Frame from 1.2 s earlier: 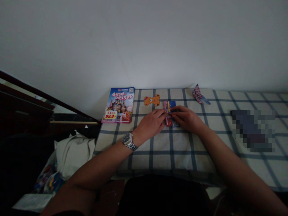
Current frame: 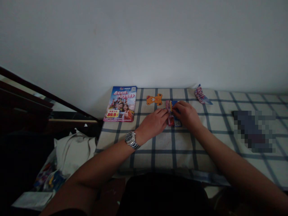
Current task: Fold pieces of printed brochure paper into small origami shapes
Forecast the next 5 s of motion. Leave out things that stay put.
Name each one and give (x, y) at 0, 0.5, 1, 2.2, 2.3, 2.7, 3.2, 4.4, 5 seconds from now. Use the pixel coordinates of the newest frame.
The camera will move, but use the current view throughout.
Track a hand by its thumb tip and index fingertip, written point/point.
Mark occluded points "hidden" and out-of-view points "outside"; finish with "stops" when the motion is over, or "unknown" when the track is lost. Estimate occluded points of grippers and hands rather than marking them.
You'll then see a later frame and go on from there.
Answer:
right hand: (174, 110)/(173, 111) (173, 106)/(173, 109) (172, 101)/(171, 103) (174, 110)/(173, 110) (173, 110)/(173, 111) (174, 114)/(173, 113) (175, 119)/(173, 117) (176, 118)/(172, 116) (174, 115)/(170, 112)

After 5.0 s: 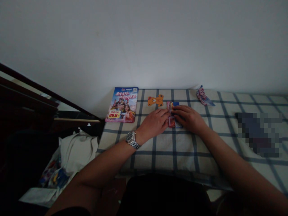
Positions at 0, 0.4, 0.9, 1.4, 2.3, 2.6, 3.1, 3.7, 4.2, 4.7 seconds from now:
left hand: (168, 121)/(171, 115) (166, 118)/(168, 111) (165, 120)/(168, 111) (166, 120)/(169, 112) (164, 115)/(165, 112) (164, 113)/(164, 111) (163, 112)/(162, 108) (168, 124)/(173, 120) (169, 125)/(173, 122) (167, 122)/(170, 118)
right hand: (175, 116)/(171, 113) (174, 120)/(170, 117) (174, 121)/(171, 118) (174, 122)/(170, 117) (180, 115)/(177, 113) (183, 113)/(181, 112) (179, 113)/(179, 110) (179, 113)/(177, 108) (178, 114)/(175, 110) (175, 118)/(171, 115)

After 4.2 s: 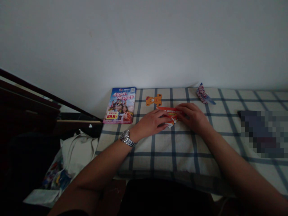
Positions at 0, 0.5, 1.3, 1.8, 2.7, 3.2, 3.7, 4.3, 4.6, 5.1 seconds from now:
folded red and blue brochure paper: (171, 115) (169, 114) (166, 112) (167, 115) (168, 114) (168, 114) (168, 114) (168, 114) (169, 116) (171, 116)
left hand: (168, 125)/(172, 121) (167, 122)/(169, 118) (166, 121)/(165, 110) (165, 121)/(167, 114) (167, 121)/(168, 120) (166, 117)/(166, 114) (166, 116)/(167, 115) (165, 119)/(168, 117) (168, 123)/(170, 119) (169, 125)/(171, 119)
right hand: (178, 114)/(174, 109) (175, 118)/(171, 115) (174, 122)/(168, 119) (173, 122)/(169, 118) (175, 118)/(172, 118) (174, 116)/(173, 114) (173, 119)/(169, 115) (174, 118)/(170, 115) (176, 117)/(171, 113) (177, 118)/(172, 116)

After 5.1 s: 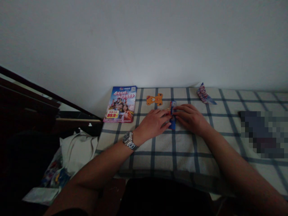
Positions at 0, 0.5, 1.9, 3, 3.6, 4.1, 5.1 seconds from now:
right hand: (177, 118)/(172, 116) (176, 121)/(171, 117) (175, 122)/(170, 117) (176, 119)/(170, 112) (174, 118)/(170, 110) stops

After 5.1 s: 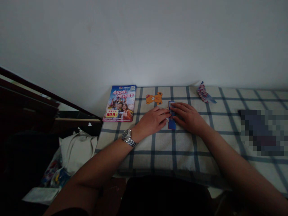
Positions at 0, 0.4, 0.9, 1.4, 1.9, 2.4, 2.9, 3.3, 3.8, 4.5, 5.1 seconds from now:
left hand: (167, 120)/(171, 116) (167, 121)/(171, 116) (167, 120)/(172, 116) (168, 121)/(171, 116) (172, 120)/(172, 115) (171, 120)/(172, 113) (171, 119)/(172, 112) (171, 119)/(172, 112) stops
right hand: (174, 117)/(169, 109) (174, 117)/(169, 109) (174, 117)/(169, 109) (173, 117)/(169, 109) (173, 117)/(170, 109) (174, 117)/(169, 109) (174, 117)/(169, 109) (174, 117)/(169, 108) (174, 118)/(170, 109) (176, 113)/(175, 112) (176, 112)/(176, 112)

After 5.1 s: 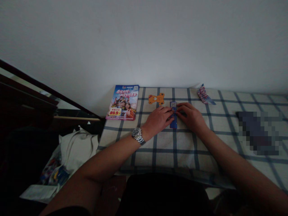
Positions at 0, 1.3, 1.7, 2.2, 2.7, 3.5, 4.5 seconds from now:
right hand: (177, 112)/(176, 113) (178, 107)/(178, 107) (178, 113)/(177, 113) (177, 117)/(176, 114) (177, 126)/(175, 114) (179, 121)/(176, 114) (177, 126)/(175, 115)

